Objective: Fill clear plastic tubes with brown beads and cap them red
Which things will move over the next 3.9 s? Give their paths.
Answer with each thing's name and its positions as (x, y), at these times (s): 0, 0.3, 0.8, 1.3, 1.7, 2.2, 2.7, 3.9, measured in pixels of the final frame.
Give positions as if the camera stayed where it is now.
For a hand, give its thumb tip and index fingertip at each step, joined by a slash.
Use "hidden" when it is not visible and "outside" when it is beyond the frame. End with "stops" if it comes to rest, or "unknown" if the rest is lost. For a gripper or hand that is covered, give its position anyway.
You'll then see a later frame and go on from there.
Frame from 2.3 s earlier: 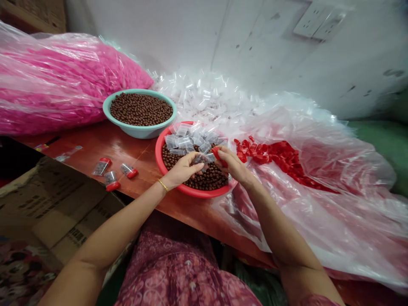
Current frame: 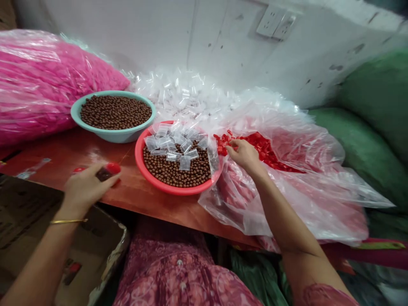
clear plastic tube: (104, 173) (82, 184) stops
red plastic cap: (113, 168) (90, 176) stops
clear plastic tube: (185, 163) (185, 163) (191, 161) (192, 158) (194, 154) (199, 157) (197, 153) (202, 166)
red plastic cap: hidden hidden (239, 156) (246, 156) (236, 151) (207, 137) (204, 146) (210, 162)
left hand: (120, 173)/(112, 175) (148, 166)/(147, 164) (186, 161)/(187, 160) (194, 166)/(192, 165) (203, 161)/(200, 156) (207, 164)/(202, 159) (200, 163)/(201, 157) (207, 176)/(202, 172)
right hand: (226, 146)/(227, 147) (227, 149)/(227, 146) (237, 162)/(236, 159) (243, 162)/(243, 159) (235, 152)/(231, 157) (206, 143)/(205, 149) (207, 151)/(200, 149) (216, 141)/(198, 141)

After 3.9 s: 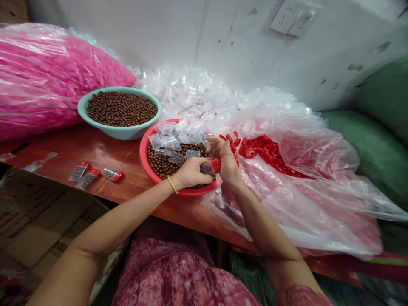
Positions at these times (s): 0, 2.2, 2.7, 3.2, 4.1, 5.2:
clear plastic tube: (207, 167) (117, 157) stops
red plastic cap: (216, 165) hidden (128, 156) stops
clear plastic tube: (177, 158) (177, 158) (177, 158) (181, 155) (183, 168) (193, 150)

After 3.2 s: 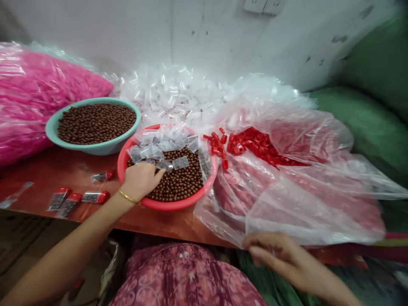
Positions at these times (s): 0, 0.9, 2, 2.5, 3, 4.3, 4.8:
clear plastic tube: (164, 166) (168, 180) (175, 161) (177, 162) (177, 166) hidden (75, 183)
red plastic cap: hidden hidden (199, 151) (186, 156) (186, 164) (75, 177) (75, 177)
clear plastic tube: hidden hidden hidden hidden hidden (166, 182) (167, 172)
left hand: (165, 168)/(152, 176) (165, 179)/(164, 182) (179, 162)/(178, 159) (181, 166)/(182, 159) (182, 169)/(178, 168) (91, 170)/(83, 167) (168, 175)/(161, 170)

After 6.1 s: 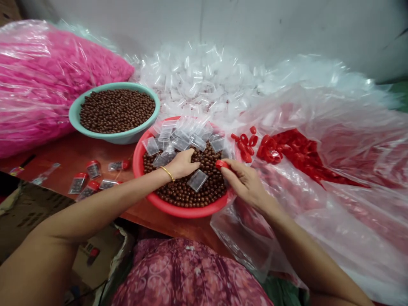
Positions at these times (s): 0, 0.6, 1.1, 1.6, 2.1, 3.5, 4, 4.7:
clear plastic tube: hidden (199, 158) (197, 160) (199, 158) (197, 165) (78, 182) (94, 179) (111, 176)
red plastic cap: (221, 164) (218, 148) (210, 156) (208, 151) (203, 161) (84, 175) (122, 176) (122, 176)
clear plastic tube: (198, 180) (198, 180) (198, 180) (198, 180) (198, 180) (198, 180) (198, 180) (187, 171)
red plastic cap: hidden hidden hidden hidden hidden hidden (293, 159) (257, 181)
left hand: (200, 164)/(198, 160) (204, 166)/(202, 156) (204, 171)/(206, 163) (203, 166)/(203, 161) (202, 172)/(198, 169) (95, 178)/(88, 179) (120, 166)/(118, 157) (187, 176)/(180, 173)
right hand: (223, 168)/(216, 169) (220, 152)/(212, 146) (200, 167)/(203, 158) (211, 155)/(202, 146) (204, 170)/(198, 157) (240, 154)/(245, 156) (284, 163)/(285, 155) (264, 180)/(262, 180)

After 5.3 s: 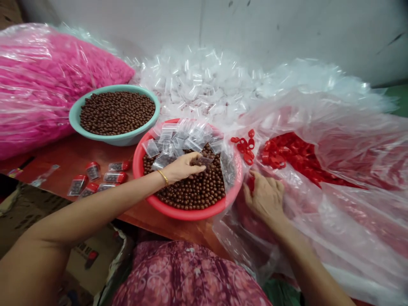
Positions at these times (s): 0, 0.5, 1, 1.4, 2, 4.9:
clear plastic tube: (203, 162) (198, 162) (199, 168) (199, 167) (198, 169) (96, 181)
red plastic cap: (251, 182) (237, 170) (222, 158) (220, 161) (208, 160) (107, 183)
left hand: (206, 169)/(208, 163) (205, 172)/(203, 169) (203, 179)/(200, 174) (201, 177)/(200, 174) (206, 177)/(205, 170) (174, 160)/(165, 163)

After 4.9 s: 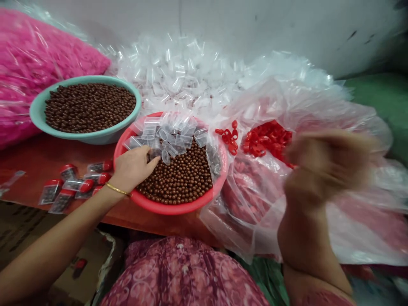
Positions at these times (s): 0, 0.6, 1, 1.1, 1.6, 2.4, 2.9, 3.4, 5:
clear plastic tube: (154, 155) (176, 178) (181, 170) (183, 168) (191, 156) (185, 156) (184, 162) (183, 168) (191, 172)
red plastic cap: hidden hidden hidden hidden (250, 142) (224, 142) (198, 149) (195, 155) (198, 169)
left hand: (159, 156)/(150, 160) (171, 181)/(167, 183) (184, 172)/(185, 172) (182, 172)/(185, 172) (194, 163)/(195, 156) (192, 164)/(194, 157) (191, 173)/(189, 166) (187, 185)/(185, 178) (194, 181)/(190, 178)

